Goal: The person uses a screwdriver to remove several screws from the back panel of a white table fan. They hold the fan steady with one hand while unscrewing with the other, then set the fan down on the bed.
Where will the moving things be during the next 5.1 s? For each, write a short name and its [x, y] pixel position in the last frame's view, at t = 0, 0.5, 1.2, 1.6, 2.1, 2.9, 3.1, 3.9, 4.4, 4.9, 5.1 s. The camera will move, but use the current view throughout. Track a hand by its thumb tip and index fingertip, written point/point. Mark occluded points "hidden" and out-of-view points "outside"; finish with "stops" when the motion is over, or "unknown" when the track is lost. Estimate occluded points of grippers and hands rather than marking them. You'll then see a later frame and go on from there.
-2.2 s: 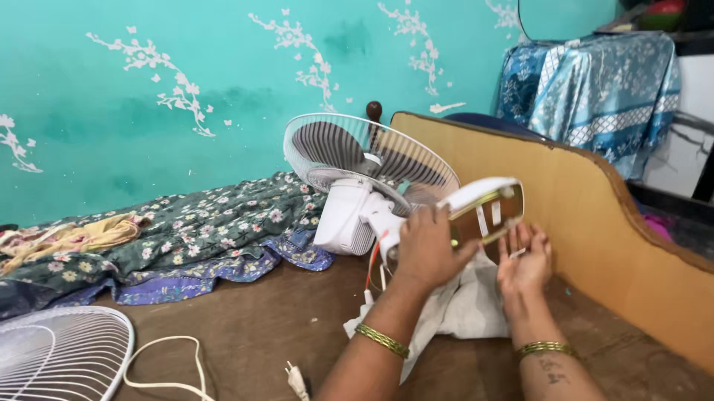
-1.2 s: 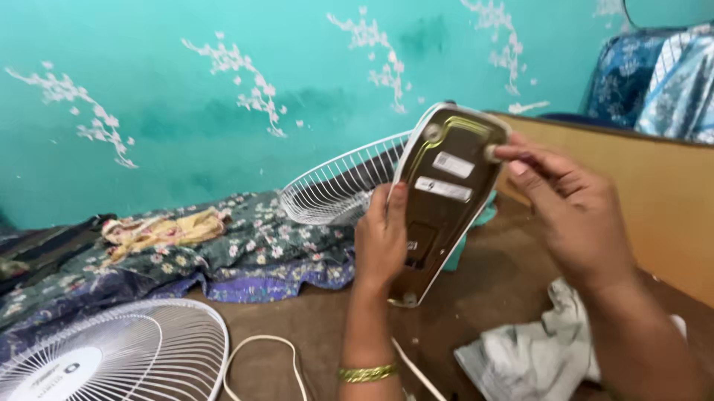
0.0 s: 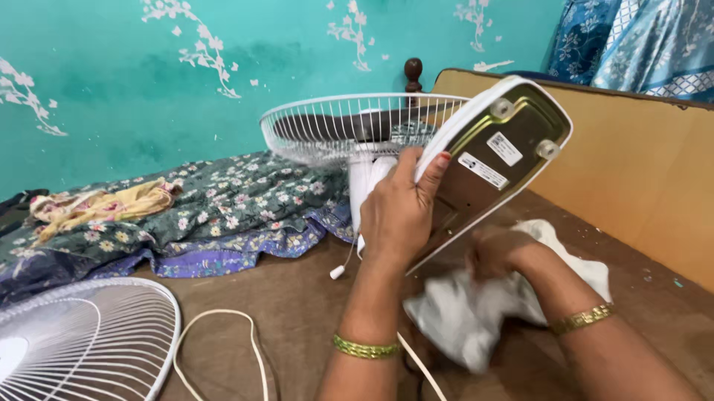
white table fan: [402, 167] [377, 162] [378, 156] [378, 156] [380, 156] [382, 159] [380, 158] [389, 166] stops
small maroon-handled screwdriver: [578, 121] [576, 126] [539, 100] [538, 115] [536, 115] [545, 115] [554, 120] [558, 147] [552, 167] [551, 163] [552, 158]
off-white cloth rag: [496, 299] [517, 257] stops
screw with translucent rubber foot: [502, 109] [502, 109] [502, 109] [483, 103] [489, 103] [496, 112] [493, 109] [514, 122] stops
left hand: [442, 156]/[427, 154] [424, 149]/[413, 148] [431, 152]/[420, 143] [430, 152]/[422, 136] [433, 153]/[426, 134] [441, 159]/[430, 141] [439, 156]/[432, 140] [462, 162]/[447, 146] stops
right hand: [479, 280]/[476, 274] [567, 127]/[554, 130] [529, 105]/[573, 76] [535, 120]/[586, 111] [536, 121]/[577, 114] [532, 113]/[544, 100] [541, 122]/[555, 126] [564, 143]/[549, 174] [558, 153]/[532, 182] [561, 148]/[532, 173] [563, 145]/[537, 170]

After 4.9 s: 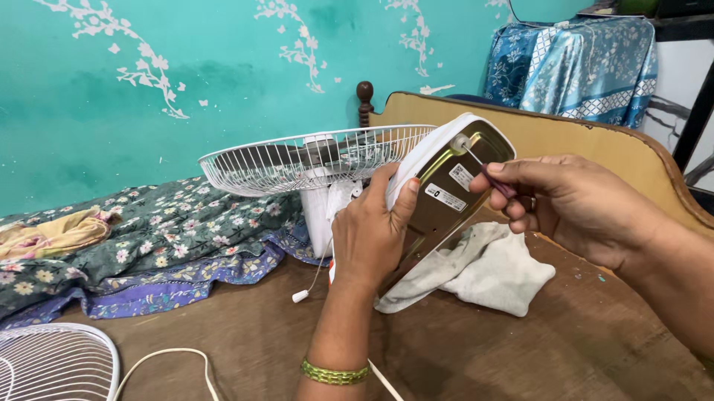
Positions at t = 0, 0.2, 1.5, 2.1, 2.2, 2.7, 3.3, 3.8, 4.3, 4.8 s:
small maroon-handled screwdriver: [493, 179] [493, 175] [495, 152] [480, 142] [487, 149] [510, 171] [500, 165] [514, 147] [503, 144] [489, 151]
screw with translucent rubber foot: [460, 144] [459, 145] [473, 145] [466, 139] [469, 144] [480, 149] [488, 153] [487, 157] [474, 152] [470, 146]
left hand: [414, 182]/[400, 167] [414, 183]/[400, 168] [427, 181]/[409, 165] [422, 176]/[409, 158] [426, 178]/[409, 163] [434, 182]/[417, 167] [441, 187]/[422, 168] [437, 186]/[419, 169] [427, 183]/[411, 165] [422, 178]/[407, 162]
right hand: [500, 166]/[478, 188] [501, 163]/[482, 185] [499, 149]/[506, 177] [511, 153]/[517, 146] [501, 147]/[519, 149] [516, 167]/[513, 194] [524, 194]/[544, 190] [518, 138]/[528, 128] [511, 136]/[525, 118] [497, 150]/[506, 152]

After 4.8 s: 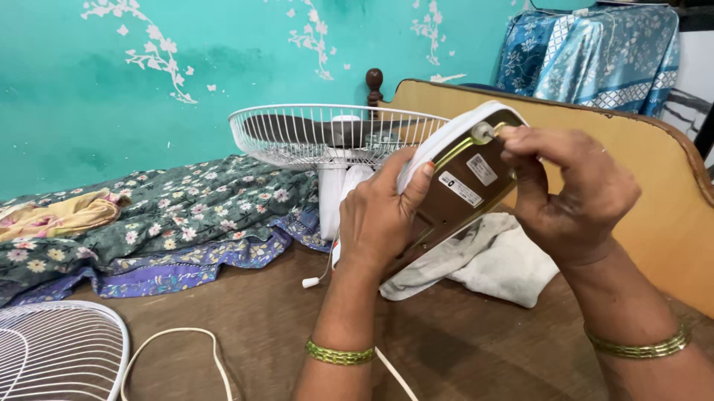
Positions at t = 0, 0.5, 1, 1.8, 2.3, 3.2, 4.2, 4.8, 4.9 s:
white table fan: [368, 169] [362, 170] [359, 169] [358, 169] [357, 170] [342, 164] [328, 165] [293, 190] [293, 193]
small maroon-handled screwdriver: [502, 138] [513, 140] [505, 137] [507, 141] [511, 138] [484, 123] [438, 91] [409, 113] [407, 124]
screw with translucent rubber foot: [482, 133] [471, 124] [473, 124] [479, 124] [480, 125] [455, 113] [414, 96] [374, 112] [375, 124]
left hand: [429, 166]/[415, 150] [421, 161]/[408, 146] [423, 163]/[409, 147] [427, 162]/[412, 146] [429, 163]/[411, 151] [408, 154]/[396, 142] [380, 142]/[365, 142] [370, 150]/[344, 146] [372, 158]/[348, 142]
right hand: [511, 137]/[521, 139] [497, 146]/[508, 127] [512, 135]/[508, 168] [520, 156]/[531, 168] [524, 135]/[519, 168] [494, 128]/[498, 147] [464, 107]/[463, 94] [410, 126]/[415, 104] [412, 137]/[416, 115]

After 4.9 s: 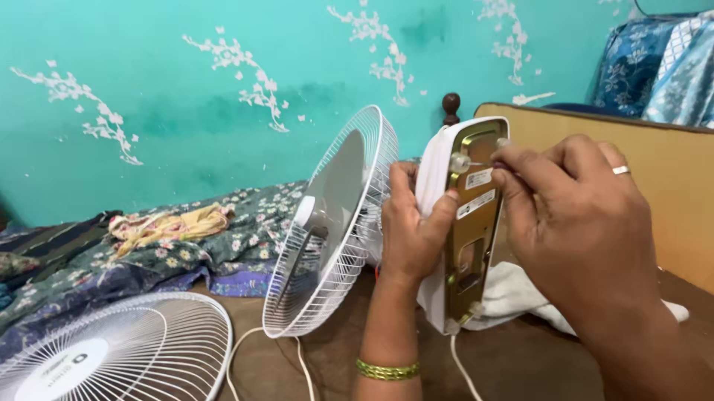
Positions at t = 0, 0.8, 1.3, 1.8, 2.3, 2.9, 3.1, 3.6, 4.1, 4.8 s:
small maroon-handled screwdriver: [492, 164] [491, 178] [480, 175] [481, 175] [492, 179] [485, 174] [496, 177] [506, 176] [505, 188] [525, 173]
screw with translucent rubber foot: [459, 163] [455, 164] [454, 166] [453, 168] hidden hidden hidden [460, 171] [460, 171] [470, 174]
left hand: [452, 191]/[427, 174] [445, 171]/[432, 137] [459, 178]/[449, 152] [464, 178]/[449, 156] [460, 177]/[466, 154] [465, 173]/[459, 153] [468, 173]/[457, 155] [469, 180]/[455, 166] [469, 179]/[452, 166] [481, 181]/[463, 168]
right hand: [497, 176]/[502, 155] [502, 188]/[505, 203] [517, 182]/[505, 157] [495, 183]/[499, 183] [486, 192]/[492, 174] [531, 201]/[505, 162] [512, 194]/[509, 170] [517, 186]/[523, 172] [497, 197]/[515, 174] [523, 183]/[549, 158]

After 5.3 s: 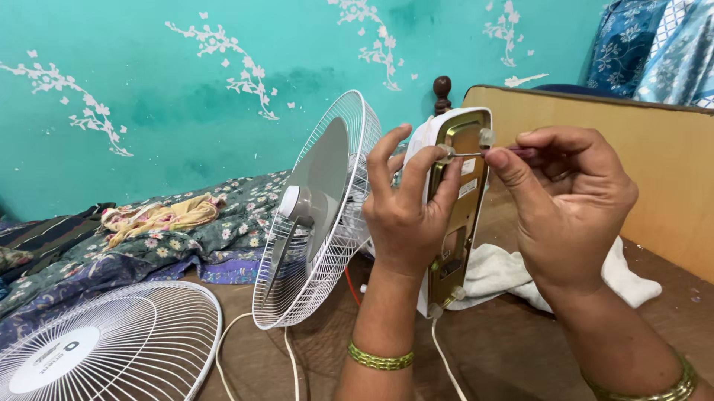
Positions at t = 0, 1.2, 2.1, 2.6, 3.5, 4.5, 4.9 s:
small maroon-handled screwdriver: [511, 154] [495, 374] [575, 79] [510, 142] [516, 151] stops
left hand: [459, 162]/[439, 150] [457, 162]/[444, 143] [460, 160]/[437, 145] [451, 162]/[438, 141] [454, 162]/[441, 147] [457, 158]/[441, 146] [461, 159]/[447, 128]
right hand: [494, 153]/[522, 147] [471, 176]/[471, 168] [555, 106]/[583, 58] [498, 162]/[545, 141] [492, 163]/[538, 150] [505, 157]/[522, 145] [506, 165]/[522, 154]

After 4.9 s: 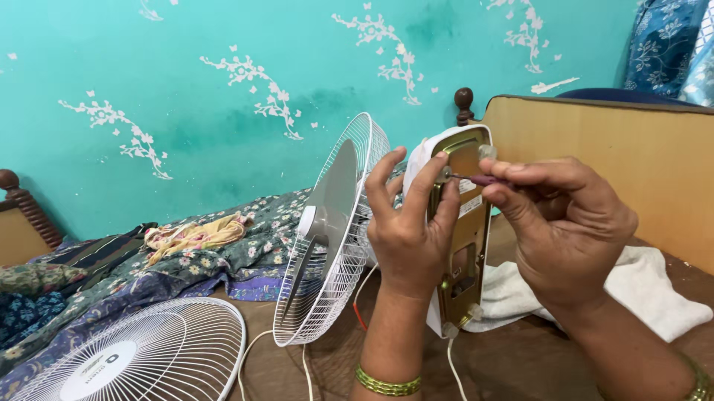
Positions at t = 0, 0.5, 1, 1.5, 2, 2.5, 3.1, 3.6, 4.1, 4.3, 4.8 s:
small maroon-handled screwdriver: [486, 179] [494, 174] [502, 174] [508, 190] [506, 194] hidden hidden hidden hidden [527, 157] [524, 164]
screw with translucent rubber foot: [444, 174] [449, 179] [452, 182] [454, 180] [457, 179] [456, 177] [457, 178] [462, 178] [469, 173] [470, 172] hidden
left hand: [457, 181]/[439, 153] [460, 182]/[448, 162] [461, 183]/[449, 163] [469, 192]/[432, 165] [464, 192]/[436, 169] [469, 185]/[448, 165] [465, 184]/[450, 167] [471, 192]/[449, 162] [469, 193]/[459, 159] [475, 184]/[462, 160] [474, 180]/[460, 159]
right hand: [499, 187]/[514, 176] [511, 176]/[515, 160] [494, 174]/[535, 147] [462, 192]/[472, 172] [456, 193]/[466, 168] [465, 184]/[475, 170] [469, 182]/[475, 165] [475, 186]/[474, 164] [475, 189]/[474, 159] [523, 157]/[513, 121] [527, 154]/[530, 128]

